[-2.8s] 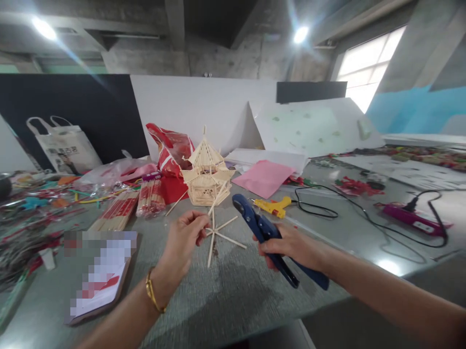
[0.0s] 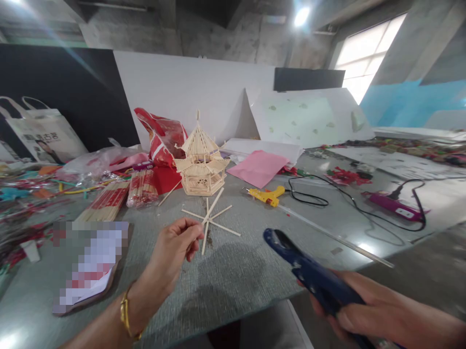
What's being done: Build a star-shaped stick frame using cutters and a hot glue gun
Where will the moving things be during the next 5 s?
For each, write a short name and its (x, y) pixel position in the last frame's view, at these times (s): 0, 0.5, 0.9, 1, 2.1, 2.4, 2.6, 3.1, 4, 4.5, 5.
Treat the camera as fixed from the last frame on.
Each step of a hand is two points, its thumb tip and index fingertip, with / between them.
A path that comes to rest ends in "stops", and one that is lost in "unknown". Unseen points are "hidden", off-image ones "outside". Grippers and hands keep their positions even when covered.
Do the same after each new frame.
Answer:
blue-handled cutters: (315, 278) (264, 246) (263, 246) (262, 245) (273, 244) (273, 242) (275, 241) (278, 240) (279, 233) (277, 232) (273, 232)
thin wooden stick: (211, 209) (221, 212) (222, 212) (222, 212) (231, 217) (226, 213) (227, 212) (229, 212) (229, 210) (229, 211) (226, 213)
left hand: (204, 227)/(202, 234) (214, 224)/(214, 229) (213, 223)/(213, 228) (213, 222)/(214, 227) (225, 225)/(222, 218) (221, 221)/(216, 213) (222, 221)/(218, 212) (225, 220)/(219, 213) (217, 224)/(218, 228) stops
right hand: (336, 317)/(319, 312) (272, 269)/(272, 269) (270, 268)/(271, 265) (268, 267)/(270, 263) (268, 265)/(269, 263) (270, 264)/(271, 262) (269, 264)/(270, 262) (269, 260)/(273, 262) (271, 254)/(274, 256) stops

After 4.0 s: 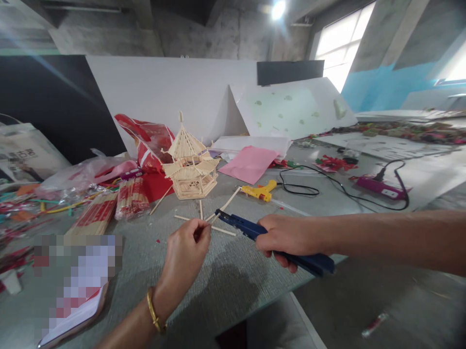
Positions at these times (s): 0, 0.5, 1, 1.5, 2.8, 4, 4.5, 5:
blue-handled cutters: (262, 236) (261, 234) (258, 235) (254, 232) (262, 213) (244, 159) (239, 168) (239, 168)
thin wooden stick: (220, 211) (220, 213) (218, 215) (215, 215) (234, 209) (206, 230) (203, 232) (199, 233)
left hand: (208, 227)/(210, 232) (206, 227)/(209, 231) (207, 228)/(209, 232) (205, 225)/(207, 231) (225, 215)/(227, 221) (200, 235)/(201, 245) unknown
right hand: (264, 253)/(268, 254) (262, 251)/(266, 252) (262, 250)/(266, 252) (257, 246)/(265, 248) (263, 234)/(281, 233) (247, 170)/(250, 168) (234, 168)/(237, 165) (243, 163)/(235, 165)

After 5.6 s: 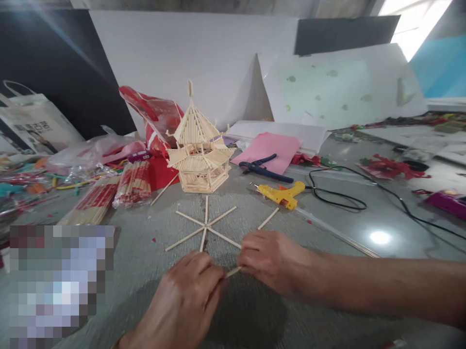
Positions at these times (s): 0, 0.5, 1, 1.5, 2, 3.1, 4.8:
yellow hot glue gun: (281, 195) (281, 195) (279, 196) (301, 161) (316, 182) hidden (317, 232)
thin wooden stick: (232, 273) (220, 261) (208, 249) (197, 238) (203, 244) (226, 236) (229, 239)
right hand: (243, 267)/(248, 274) (303, 197)/(285, 189) (297, 194)/(277, 193) (302, 173)/(296, 167) (303, 193)/(299, 189) unknown

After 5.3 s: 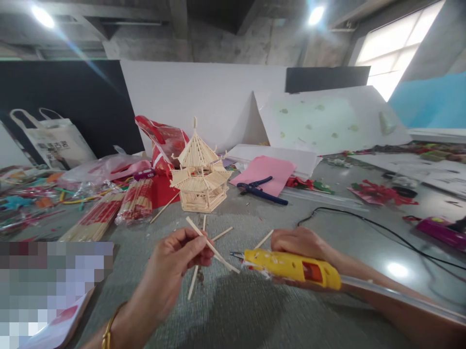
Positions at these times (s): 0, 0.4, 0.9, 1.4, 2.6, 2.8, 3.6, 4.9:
yellow hot glue gun: (292, 269) (291, 270) (291, 269) (290, 268) (286, 213) (288, 214) (293, 215) (293, 215)
thin wooden stick: (204, 238) (198, 234) (201, 236) (201, 236) (227, 280) (228, 281) (229, 278) (203, 294)
left hand: (210, 238)/(208, 242) (195, 231)/(194, 233) (199, 233)/(199, 234) (199, 232)/(197, 234) (214, 285)/(217, 298) (215, 286)/(220, 300) (212, 291)/(218, 303) (186, 278)/(195, 284)
right hand: (275, 278)/(282, 265) (274, 281)/(282, 269) (273, 280)/(281, 268) (273, 279)/(280, 269) (287, 209)/(287, 207) unknown

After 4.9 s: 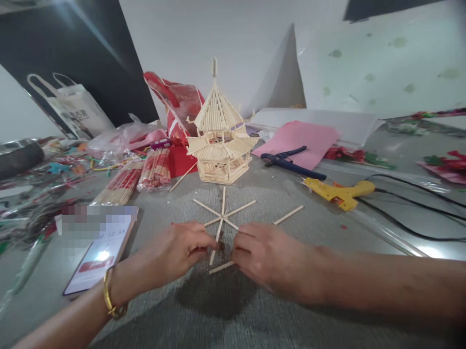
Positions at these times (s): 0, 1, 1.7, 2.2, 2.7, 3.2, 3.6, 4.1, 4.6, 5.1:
thin wooden stick: (226, 266) (222, 261) (229, 258) (238, 257) (238, 259) (239, 260) (239, 260) (235, 262) (234, 262) (215, 264)
left hand: (209, 249)/(219, 255) (209, 250)/(215, 262) (208, 250)/(220, 261) (210, 268)/(214, 260) (211, 263)/(214, 267) (211, 264)/(215, 267) (210, 265)/(214, 270) (205, 264)/(207, 269) (204, 265)/(204, 275) (197, 260)/(202, 271)
right hand: (239, 261)/(243, 265) (231, 259)/(235, 259) (243, 245)/(243, 250) (268, 248)/(270, 253) (265, 245)/(269, 253) (274, 246)/(273, 256) (273, 248)/(275, 260) (269, 253)/(273, 259) (264, 256)/(262, 260) (223, 262)/(227, 266)

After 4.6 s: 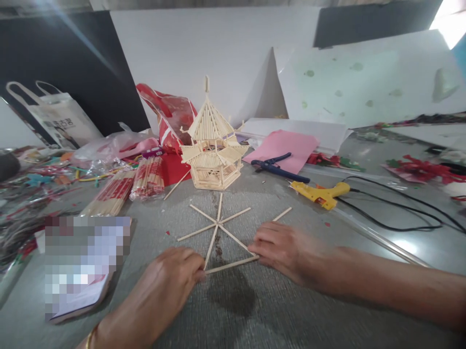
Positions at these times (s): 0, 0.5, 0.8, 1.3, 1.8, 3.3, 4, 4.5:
thin wooden stick: (232, 265) (213, 268) (213, 267) (213, 268) (224, 265) (241, 260) (247, 257) (250, 257)
left hand: (203, 270)/(203, 281) (195, 266)/(201, 277) (195, 265)/(204, 277) (195, 269)/(205, 281) unknown
right hand: (259, 256)/(258, 260) (221, 266)/(225, 269) (220, 265)/(225, 268) (220, 267)/(225, 269) (240, 250)/(241, 255) (262, 254)/(268, 261) (262, 250)/(269, 261) (265, 251)/(269, 262)

